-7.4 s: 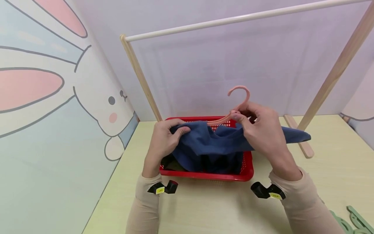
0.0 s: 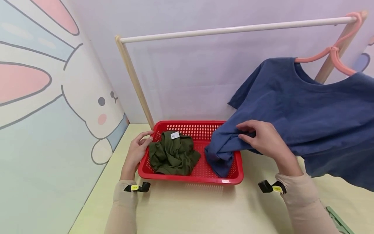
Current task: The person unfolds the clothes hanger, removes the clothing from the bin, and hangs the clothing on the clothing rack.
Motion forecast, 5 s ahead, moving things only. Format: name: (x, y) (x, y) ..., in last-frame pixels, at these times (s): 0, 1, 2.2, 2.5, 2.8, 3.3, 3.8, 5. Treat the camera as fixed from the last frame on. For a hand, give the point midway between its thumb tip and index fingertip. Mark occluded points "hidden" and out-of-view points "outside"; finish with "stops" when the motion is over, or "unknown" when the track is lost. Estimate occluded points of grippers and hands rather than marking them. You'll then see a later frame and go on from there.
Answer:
right hand: (239, 133) (242, 136) (310, 105) (312, 106) (314, 106) (313, 104) (280, 108) (235, 142)

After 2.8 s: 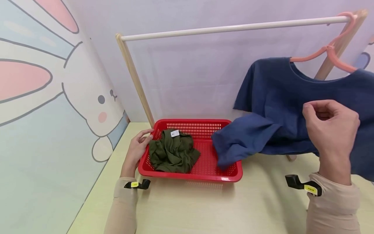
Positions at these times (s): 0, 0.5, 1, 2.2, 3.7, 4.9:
right hand: (313, 105) (311, 103) (279, 107) (234, 141) (258, 123) (310, 100)

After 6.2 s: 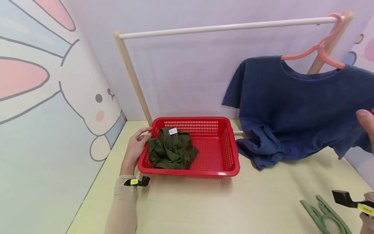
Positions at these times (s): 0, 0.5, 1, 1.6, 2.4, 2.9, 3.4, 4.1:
green folding hanger: (325, 216) (325, 216) (325, 216) (325, 216) (325, 215) (326, 213) (325, 210) (318, 185)

